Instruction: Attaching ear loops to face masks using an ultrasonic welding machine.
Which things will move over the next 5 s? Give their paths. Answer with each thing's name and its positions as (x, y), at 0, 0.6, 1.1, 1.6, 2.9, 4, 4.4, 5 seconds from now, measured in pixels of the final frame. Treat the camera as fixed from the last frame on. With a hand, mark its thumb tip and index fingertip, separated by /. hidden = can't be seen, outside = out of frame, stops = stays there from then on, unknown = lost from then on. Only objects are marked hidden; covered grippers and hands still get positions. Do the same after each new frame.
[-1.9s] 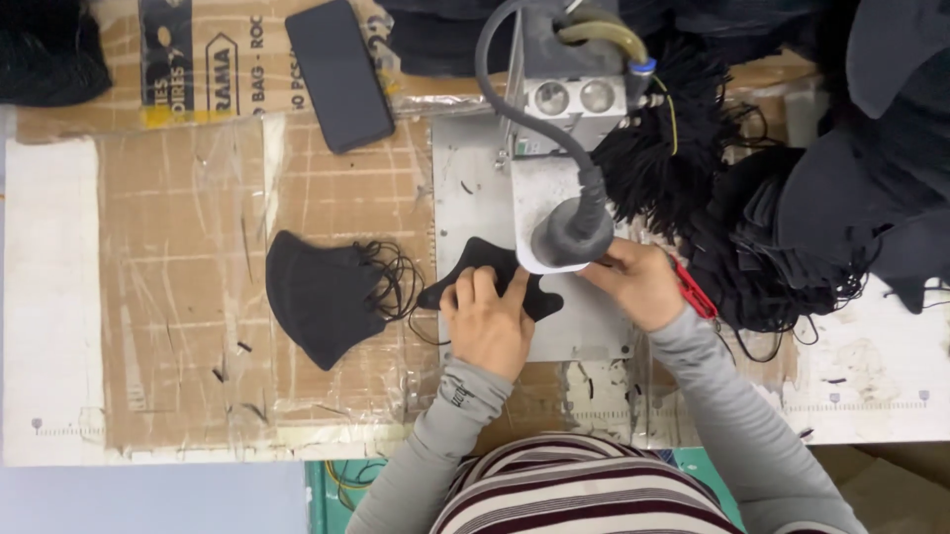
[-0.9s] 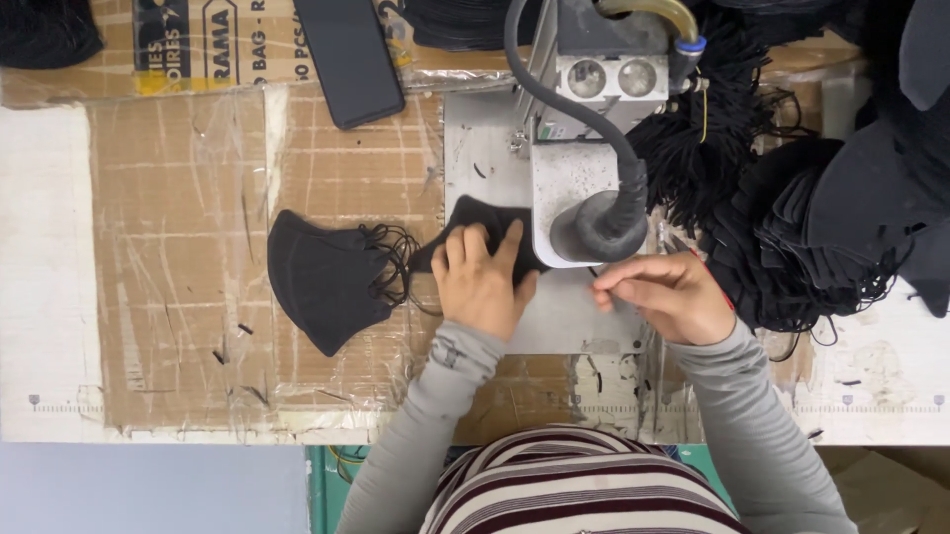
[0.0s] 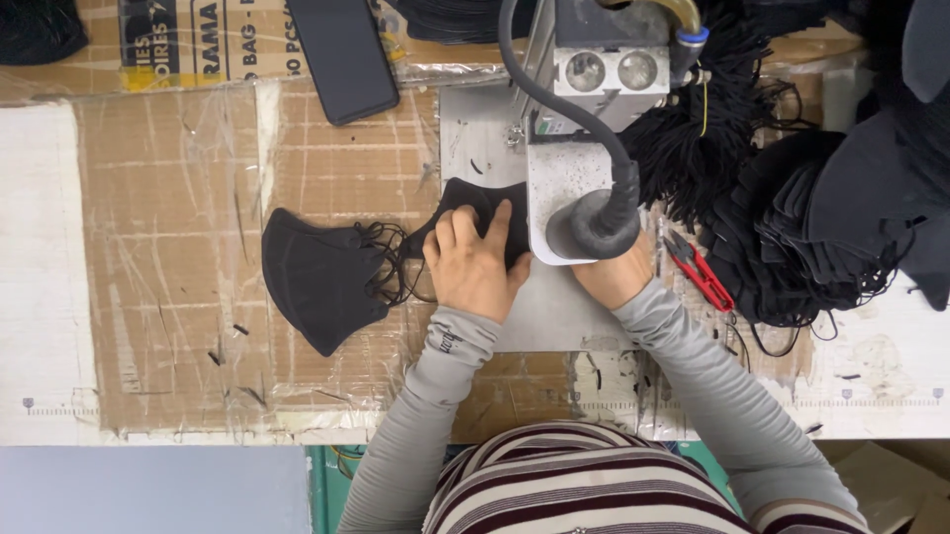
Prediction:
black fabric face mask: (481, 224) (388, 264) (310, 279) (320, 282) stops
black fabric face mask: (867, 185) (858, 176) (851, 170) (928, 174) (492, 268) (485, 234) stops
left hand: (529, 261)/(506, 201) (390, 285)/(364, 231) (323, 306)/(252, 275) (420, 322)/(399, 294) (536, 301)/(524, 247) (535, 266)/(511, 209) (535, 261)/(509, 205) (526, 265)/(493, 204)
right hand: (570, 241)/(573, 223) (784, 218)/(818, 181) (819, 233)/(836, 208) (855, 236)/(862, 232) (563, 249)/(566, 226) (582, 258)/(582, 234) (581, 247)/(582, 223) (791, 244)/(794, 242)

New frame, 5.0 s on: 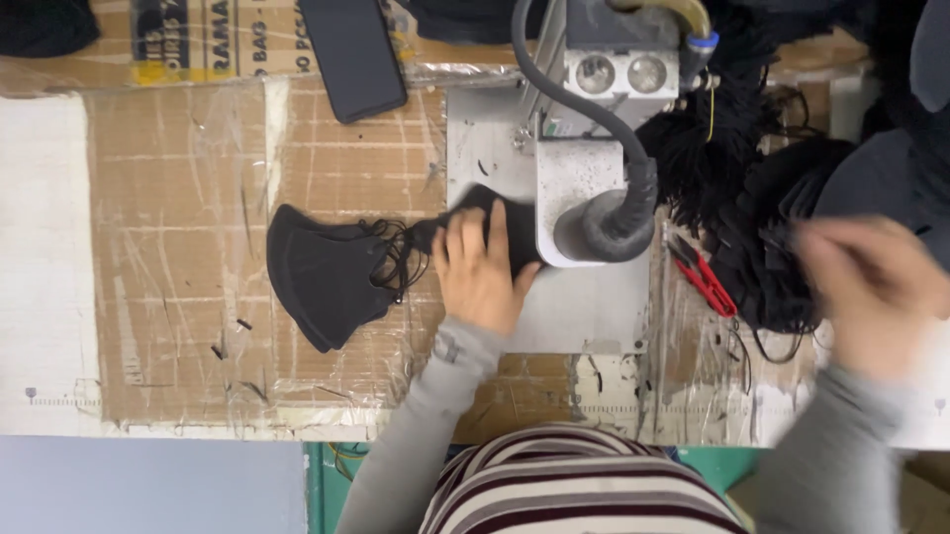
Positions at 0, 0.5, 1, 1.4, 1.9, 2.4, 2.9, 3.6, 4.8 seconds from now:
black fabric face mask: (487, 234) (439, 268) (309, 271) (328, 285) stops
black fabric face mask: (873, 185) (873, 185) (853, 181) (872, 188) (616, 339) (592, 340) (576, 342) (588, 344) (497, 280)
left hand: (532, 267)/(500, 206) (430, 290)/(401, 243) (307, 306)/(255, 272) (373, 307)/(341, 278) (630, 390)/(618, 358) (600, 397)/(588, 359) (566, 384)/(560, 375) (575, 404)/(577, 378) (518, 298)/(530, 260)
right hand: (796, 252)/(798, 250) outside (828, 233)/(863, 198) (857, 238)/(882, 218) (635, 388)/(645, 375) (600, 383)/(615, 369) (735, 456)/(721, 436) (602, 403)/(614, 387) (591, 264)/(590, 241)

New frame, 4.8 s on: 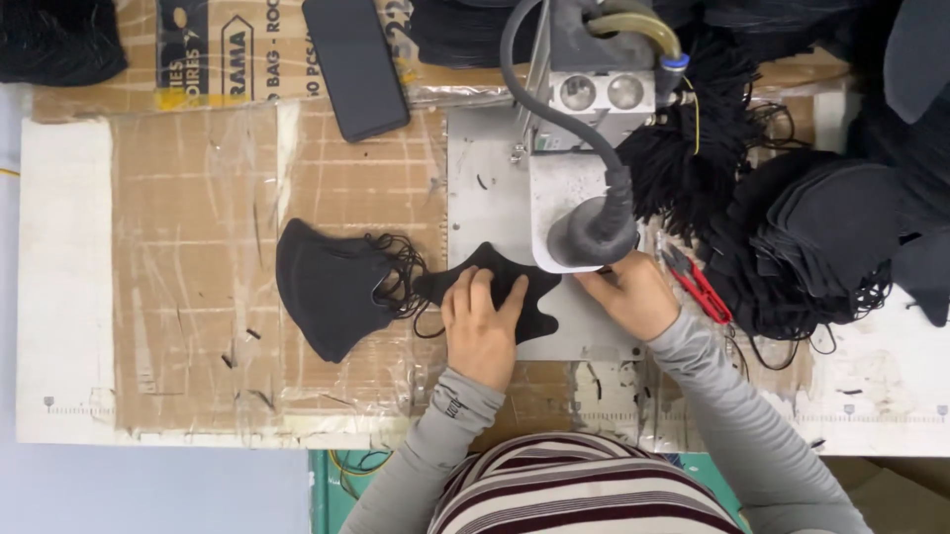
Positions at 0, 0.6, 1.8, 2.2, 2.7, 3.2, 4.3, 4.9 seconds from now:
black fabric face mask: (490, 294) (490, 278) (486, 243) (483, 242) (488, 241) (337, 300) (324, 310) (324, 310)
black fabric face mask: (843, 217) (843, 217) (843, 217) (843, 217) (843, 217) (779, 204) (617, 381) (584, 358)
left hand: (508, 309)/(519, 273) (542, 314)/(520, 259) (526, 272)/(506, 222) (526, 268)/(504, 219) (528, 269)/(495, 219) (354, 317)/(316, 274) (556, 387)/(557, 378) (584, 383)/(570, 361)
right hand: (578, 276)/(576, 254) (562, 257)/(566, 240) (563, 265)/(571, 236) (561, 256)/(568, 233) (611, 255)/(620, 236) (767, 244)/(760, 255) (640, 405)/(647, 389) (602, 364)/(603, 353)

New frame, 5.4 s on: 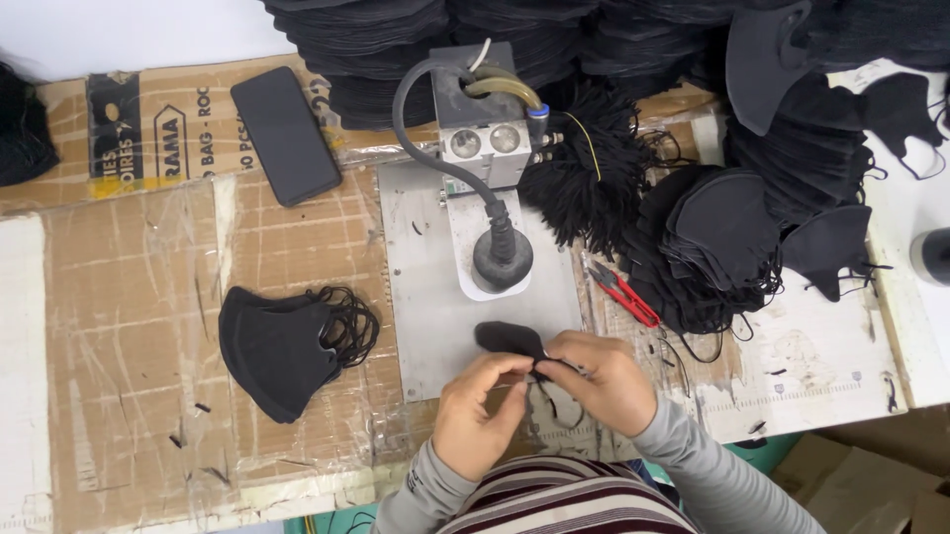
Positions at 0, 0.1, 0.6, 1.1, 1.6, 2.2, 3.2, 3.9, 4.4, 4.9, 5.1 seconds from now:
black fabric face mask: (512, 344) (524, 343) (528, 378) (487, 342) (449, 322) (452, 320) (447, 311) (446, 308) (436, 289) stops
left hand: (523, 386)/(524, 362) (534, 396)/(526, 361) (533, 413)/(520, 380) (471, 391)/(471, 376) (488, 341)/(479, 303) (494, 347)/(479, 302) (496, 336)/(474, 290) (496, 335)/(472, 287) (488, 313)/(457, 266) stops
right hand: (542, 372)/(546, 360) (544, 374)/(550, 364) (535, 398)/(541, 390) (555, 259)/(550, 252) (561, 201)/(561, 194) (550, 199)/(550, 191) (528, 295)/(526, 278) (515, 289)/(515, 273) (528, 313)/(519, 295) (535, 301)/(529, 284) (533, 295)/(528, 273)

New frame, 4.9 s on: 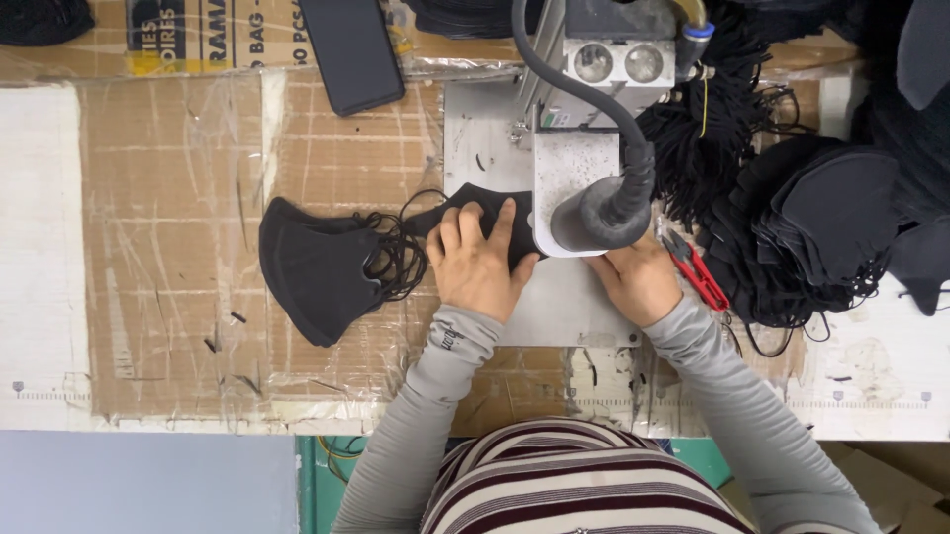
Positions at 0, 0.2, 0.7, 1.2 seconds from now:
right hand: (589, 255)/(587, 236) (590, 249)/(590, 223) (639, 237)/(623, 223) (588, 254)/(591, 236)

